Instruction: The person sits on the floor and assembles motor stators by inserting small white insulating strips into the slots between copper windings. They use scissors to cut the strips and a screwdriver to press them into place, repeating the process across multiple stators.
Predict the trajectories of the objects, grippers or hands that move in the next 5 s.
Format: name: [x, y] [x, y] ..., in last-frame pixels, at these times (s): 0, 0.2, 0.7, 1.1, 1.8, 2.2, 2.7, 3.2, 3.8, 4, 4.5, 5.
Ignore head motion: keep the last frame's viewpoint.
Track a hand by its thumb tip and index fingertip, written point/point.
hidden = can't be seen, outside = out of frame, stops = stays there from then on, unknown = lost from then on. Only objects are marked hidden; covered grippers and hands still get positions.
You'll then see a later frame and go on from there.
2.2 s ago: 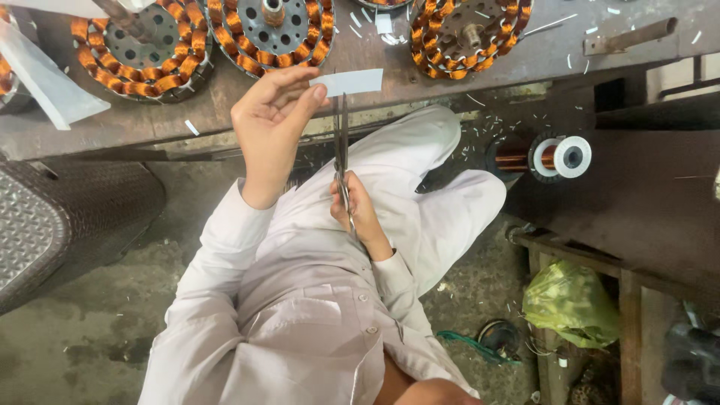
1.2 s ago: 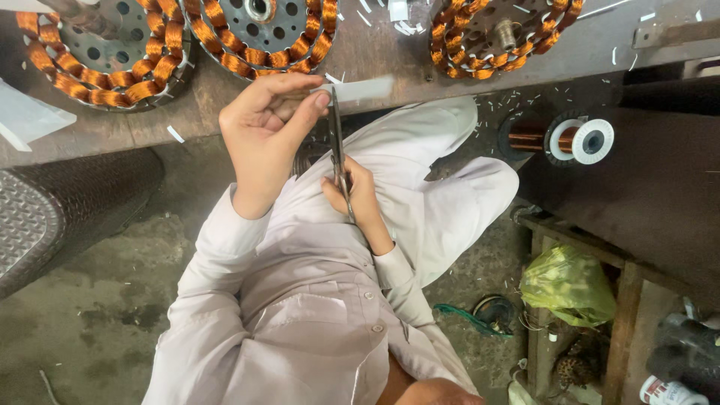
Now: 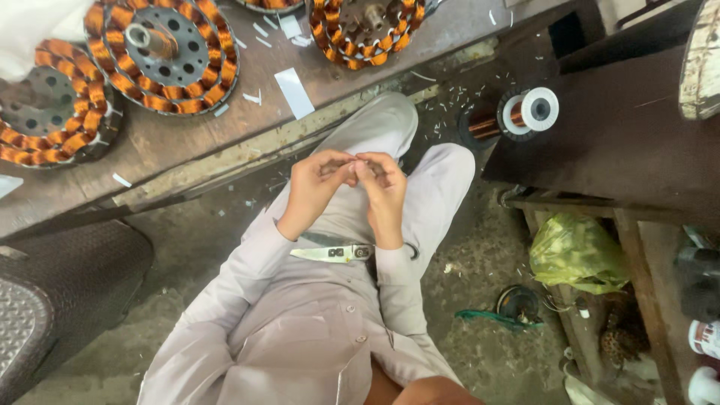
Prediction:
metal scissors: [347, 252] [347, 252] [347, 252] [347, 252] [347, 252] [347, 252] [347, 252] [347, 252] [347, 252] [347, 252] [354, 265] [350, 266]
small white insulating piece: [353, 161] [353, 165] [359, 168] [353, 166] [367, 165] [364, 167] [364, 166] [368, 167] [320, 109] hidden hidden hidden
left hand: [352, 169]/[355, 161] [347, 167]/[352, 161] [353, 169]/[354, 166] [348, 166]/[350, 163] [361, 173]/[365, 163] [360, 173]/[361, 169] [360, 161]/[358, 161] [362, 166]/[366, 162] [313, 118]/[313, 100] [312, 92]/[309, 88] [278, 101]/[274, 82] [268, 92]/[275, 70]
right hand: [360, 169]/[361, 160] [359, 168]/[358, 163] [360, 171]/[360, 169] [357, 171]/[356, 164] [366, 168]/[366, 162] [365, 172]/[365, 164] [367, 169]/[364, 163] [371, 173]/[371, 170] [380, 324]/[453, 330] [374, 367]/outside [383, 274]/[385, 264] [383, 305]/[377, 268]

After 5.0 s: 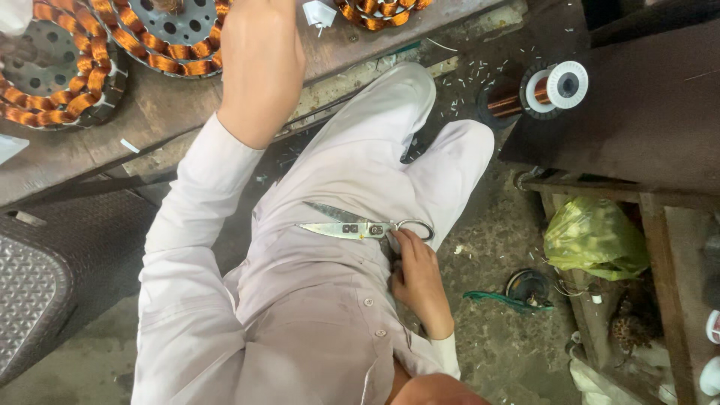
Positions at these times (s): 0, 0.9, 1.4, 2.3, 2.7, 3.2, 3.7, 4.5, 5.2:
metal scissors: [368, 230] [373, 209] [314, 152] [320, 163] [336, 172] [366, 228] stops
copper-wound motor stator: [382, 10] [382, 10] [382, 10] [382, 10] [382, 10] [382, 10] [382, 10] outside outside
small white insulating piece: hidden [312, 24] [282, 103] [300, 114] [295, 113] [389, 115] [401, 61] outside outside
left hand: [288, 28]/[297, 0] [306, 42]/[298, 8] [283, 109]/[276, 93] [300, 120]/[293, 106] [290, 121]/[285, 103] [378, 117]/[388, 93] [392, 50]/[404, 36] outside outside
right hand: [400, 270]/[396, 233] [371, 259]/[375, 238] [300, 203]/[312, 190] [298, 190]/[318, 189] [330, 212]/[353, 213] [407, 176]/[401, 155] [416, 63]/[416, 51] outside outside

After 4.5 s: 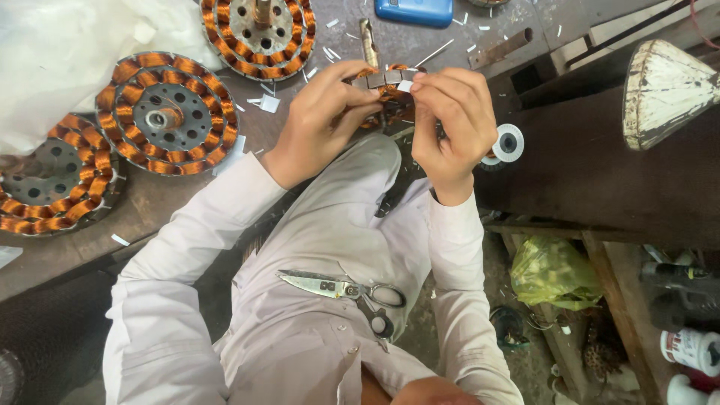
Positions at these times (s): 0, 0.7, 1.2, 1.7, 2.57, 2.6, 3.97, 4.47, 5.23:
copper-wound motor stator: [388, 90] [388, 94] [397, 92] [394, 93] [388, 92] [388, 92] [375, 91] [372, 91] [367, 91]
small white insulating piece: [405, 85] [410, 98] [398, 101] [393, 97] [391, 95] [390, 95] hidden hidden hidden
small white insulating piece: [269, 104] [269, 104] [269, 104] [269, 104] [269, 104] [269, 104] hidden hidden [318, 73]
left hand: [375, 109]/[366, 91] [380, 113]/[374, 91] [380, 113]/[378, 93] [378, 116]/[374, 99] [373, 119]/[362, 102] [373, 117]/[360, 99] [360, 97]/[356, 76] unknown
right hand: [416, 91]/[416, 89] [421, 107]/[416, 103] [415, 111]/[409, 106] [403, 111]/[399, 103] [399, 107]/[388, 101] [398, 104]/[387, 101] [363, 93]/[385, 66] [317, 122]/[318, 109] [281, 137]/[278, 133]

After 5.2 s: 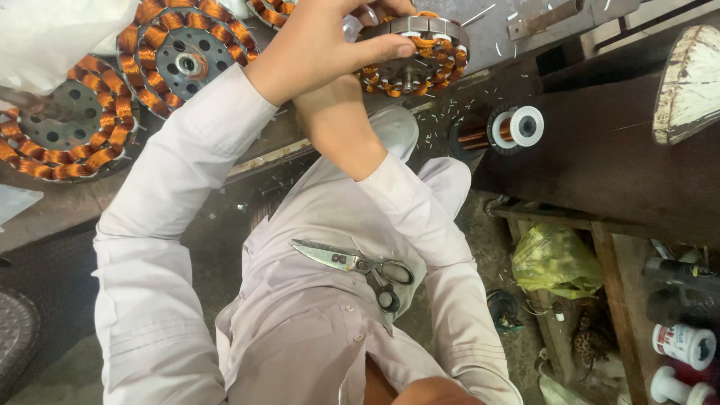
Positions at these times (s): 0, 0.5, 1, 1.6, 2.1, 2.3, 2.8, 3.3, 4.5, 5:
copper-wound motor stator: [413, 53] [416, 55] [419, 58] [420, 54] [415, 58] [414, 60] [417, 58] [413, 58] [423, 67] [429, 62]
small white insulating piece: [352, 27] [400, 81] [460, 68] [441, 61] [437, 63] [431, 72] [428, 60] [425, 60] [449, 66] [447, 65]
right hand: [302, 96]/[300, 91] [410, 95]/[406, 83] [470, 65]/[486, 55] [454, 66]/[453, 57] [453, 76]/[449, 64] [449, 81]/[441, 71] [446, 73]/[438, 62] [442, 75]/[432, 62] [455, 100]/[447, 76] [447, 95]/[444, 82]

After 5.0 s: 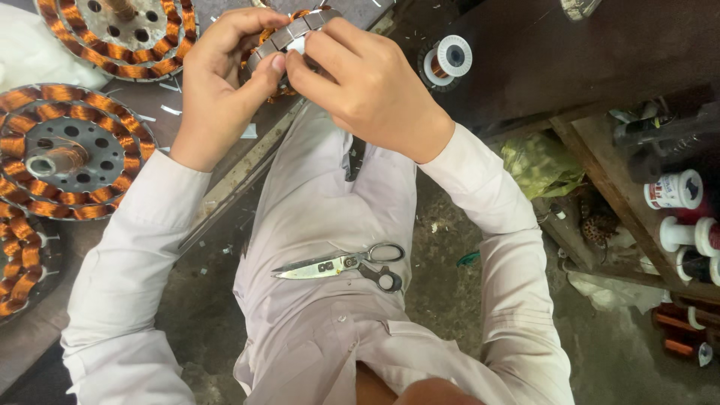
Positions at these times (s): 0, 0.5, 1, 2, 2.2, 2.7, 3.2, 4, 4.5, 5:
copper-wound motor stator: [290, 45] [292, 44] [279, 52] [300, 95] [300, 95] [302, 75] [302, 77] [311, 95] [312, 88] [305, 83]
small white insulating piece: [296, 45] [295, 44] [285, 46] [306, 95] [307, 95] [310, 81] [306, 84] hidden hidden hidden
left hand: [283, 60]/[278, 24] [279, 63]/[276, 28] [288, 65]/[268, 28] [323, 112]/[285, 77] [322, 113]/[286, 77] [313, 94]/[284, 60] [314, 96]/[290, 62] [327, 118]/[296, 77] [321, 112]/[291, 68] [307, 104]/[288, 66]
right hand: [318, 74]/[304, 64] [308, 61]/[308, 70] [300, 47]/outside [304, 138]/[312, 64] [301, 136]/[312, 61] [292, 116]/[316, 39] [296, 119]/[316, 42] [309, 139]/[335, 74] [319, 130]/[341, 54] [316, 119]/[336, 47]

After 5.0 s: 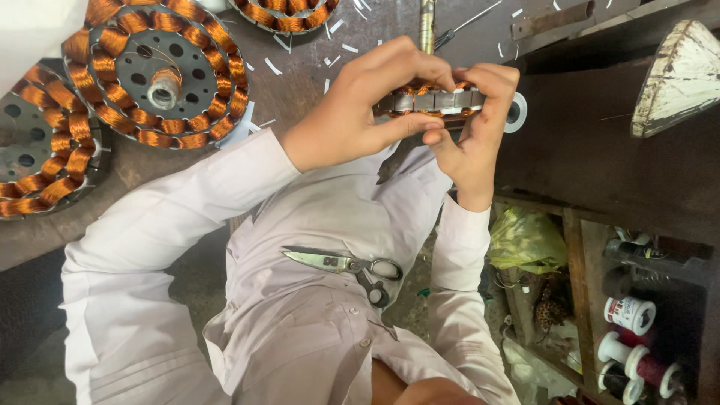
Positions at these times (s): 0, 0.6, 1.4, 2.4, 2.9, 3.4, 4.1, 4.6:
metal scissors: [348, 264] [348, 264] [348, 264] [348, 264] [348, 264] [351, 269] [351, 203] [303, 217]
copper-wound motor stator: [431, 101] [434, 74] [425, 36] [416, 42] [410, 90] [404, 134] stops
small white insulating square: [338, 110] [338, 110] [338, 110] [338, 110] [338, 110] [320, 137] [294, 178] [286, 176]
left hand: [433, 125]/[438, 86] [429, 92]/[430, 51] [397, 21]/outside [393, 11]/outside unknown
right hand: [421, 137]/[464, 79] [413, 100]/[459, 47] [399, 13]/outside outside [414, 124]/[438, 98] [384, 308]/[383, 283] [340, 277]/[351, 268] [292, 271]/[299, 258]

